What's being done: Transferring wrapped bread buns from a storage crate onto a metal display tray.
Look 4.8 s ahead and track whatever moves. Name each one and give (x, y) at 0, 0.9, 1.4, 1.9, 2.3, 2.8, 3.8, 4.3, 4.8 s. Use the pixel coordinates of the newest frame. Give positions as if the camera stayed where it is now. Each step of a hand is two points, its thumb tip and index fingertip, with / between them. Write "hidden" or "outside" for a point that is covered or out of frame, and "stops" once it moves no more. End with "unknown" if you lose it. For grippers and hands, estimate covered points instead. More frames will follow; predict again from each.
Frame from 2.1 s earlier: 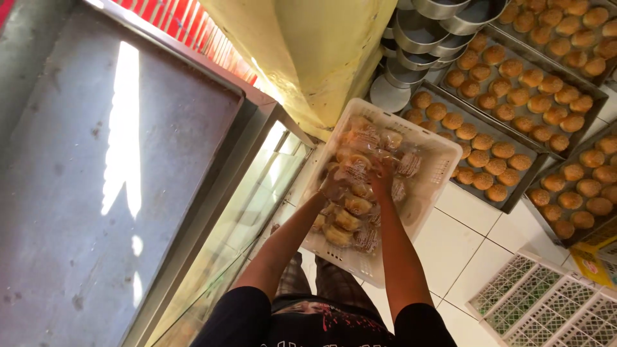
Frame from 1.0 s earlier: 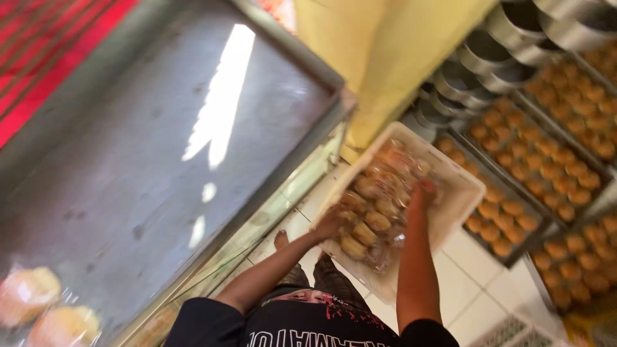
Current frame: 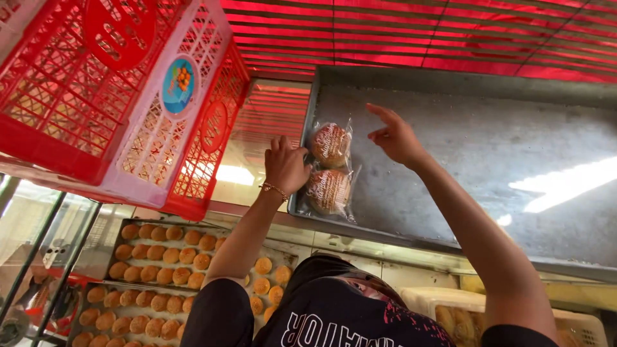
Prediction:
wrapped round bun: (330, 144) (418, 122) outside outside (526, 327) (451, 322) (449, 320) hidden hidden
left hand: (310, 164)/(303, 151) (381, 122)/(380, 109) outside outside (518, 294)/(499, 299) (447, 334)/(461, 295) (445, 328)/(460, 303) (498, 336)/(506, 322) (348, 233)/(355, 211)
right hand: (378, 131)/(372, 105) (452, 128)/(441, 129) (608, 281)/(614, 289) outside outside/(557, 346) (457, 339)/outside (466, 344)/(460, 342) outside (468, 214)/(515, 194)

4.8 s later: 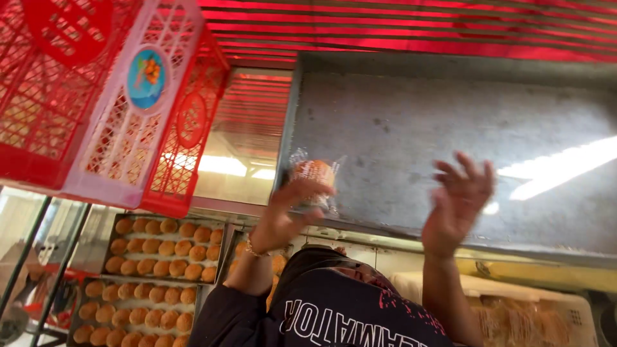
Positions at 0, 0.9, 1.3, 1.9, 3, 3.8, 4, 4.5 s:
wrapped round bun: hidden hidden hidden (511, 316) (490, 301) (517, 320) stops
wrapped round bun: (313, 180) (327, 171) (478, 256) (515, 343) (435, 314) (423, 314) (418, 315) (429, 323)
wrapped round bun: (499, 290) (499, 290) (499, 290) (499, 290) (499, 290) (523, 301) (548, 314) (548, 314)
left hand: (325, 219)/(332, 196) (295, 168)/(293, 162) (428, 245)/(425, 229) (512, 300)/(511, 308) (420, 319)/(443, 297) (408, 326)/(428, 301) (410, 322)/(424, 292) (420, 325)/(432, 295)
right hand: (443, 190)/(486, 168) (364, 191)/(367, 187) (499, 283)/(512, 286) outside (460, 302)/(483, 301) (455, 295)/(467, 281) (459, 307)/(480, 305) (484, 315)/(504, 303)

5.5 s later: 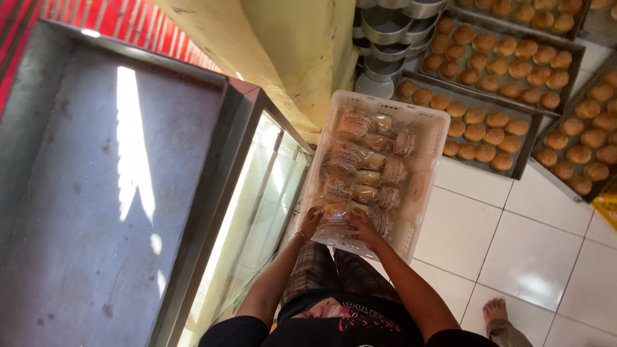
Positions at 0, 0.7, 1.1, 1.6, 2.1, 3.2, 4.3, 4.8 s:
wrapped round bun: (337, 187) hidden hidden hidden hidden hidden (340, 207) (349, 210)
wrapped round bun: (335, 215) (307, 225) (215, 329) outside outside stops
left hand: (325, 212)/(318, 204) (266, 216)/(266, 222) outside outside outside outside (330, 198)/(327, 185) (337, 195)/(334, 192)
right hand: (347, 217)/(355, 206) (337, 204)/(336, 200) (224, 264)/(220, 266) outside outside outside/(151, 345) (368, 203)/(366, 201) (367, 201)/(366, 204)

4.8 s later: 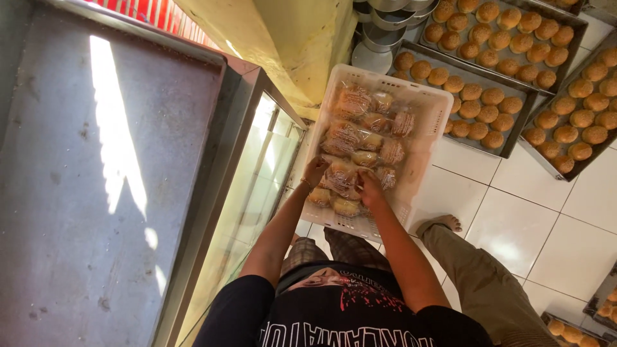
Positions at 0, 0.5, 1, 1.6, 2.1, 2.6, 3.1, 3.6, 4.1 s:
wrapped round bun: (342, 176) (317, 192) outside outside outside outside outside outside outside
left hand: (330, 162)/(327, 159) (276, 195)/(282, 196) outside outside outside outside outside outside outside
right hand: (361, 169)/(360, 172) (363, 155)/(359, 154) (80, 327)/(100, 324) outside outside outside outside outside outside

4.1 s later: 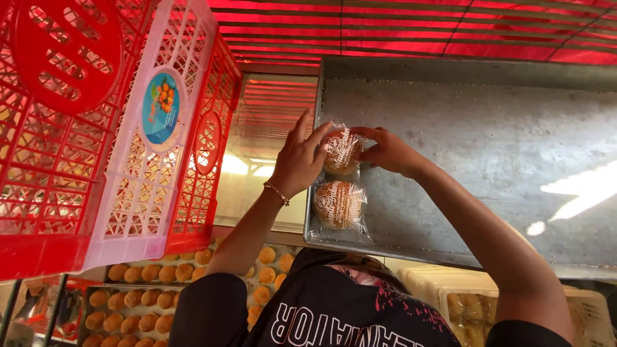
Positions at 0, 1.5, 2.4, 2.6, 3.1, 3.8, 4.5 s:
wrapped round bun: hidden (471, 301) (486, 318) (494, 326) (577, 335) (410, 157) (346, 98)
left hand: (324, 147)/(329, 123) (456, 287)/(454, 288) (456, 295)/(455, 293) (461, 302)/(460, 300) (565, 301)/(563, 301) (368, 181)/(376, 168) (348, 192)/(345, 174)
right hand: (357, 158)/(349, 130) (484, 338)/(480, 334) (508, 339)/(508, 339) outside outside (474, 134)/(459, 114) (348, 108)/(365, 80)

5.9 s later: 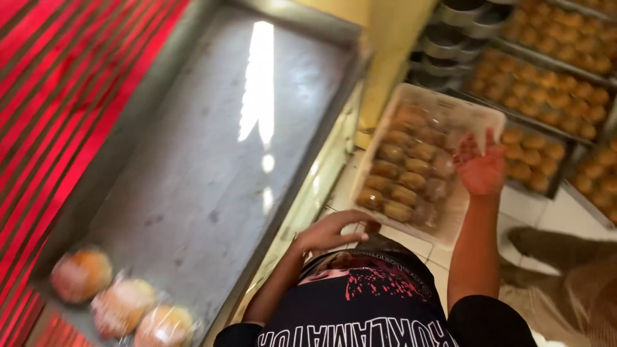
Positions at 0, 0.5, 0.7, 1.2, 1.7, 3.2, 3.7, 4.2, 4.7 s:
wrapped round bun: (409, 119) (409, 119) (409, 119) (413, 133) (421, 130) (215, 329) (208, 329) (208, 327) (219, 311)
left hand: (365, 240)/(372, 220) (392, 202)/(392, 187) (391, 186)/(390, 168) (402, 168)/(406, 155) (398, 149)/(398, 151) (237, 336)/(208, 318) (245, 331)/(206, 314) (237, 331)/(205, 314) (363, 333)/(368, 309)
right hand: (503, 148)/(488, 134) (439, 167)/(432, 167) (426, 157)/(424, 157) (418, 146)/(419, 148) (432, 147)/(428, 145) (192, 278)/(190, 269) (256, 294)/(219, 260) (248, 309)/(215, 275) (434, 172)/(428, 159)

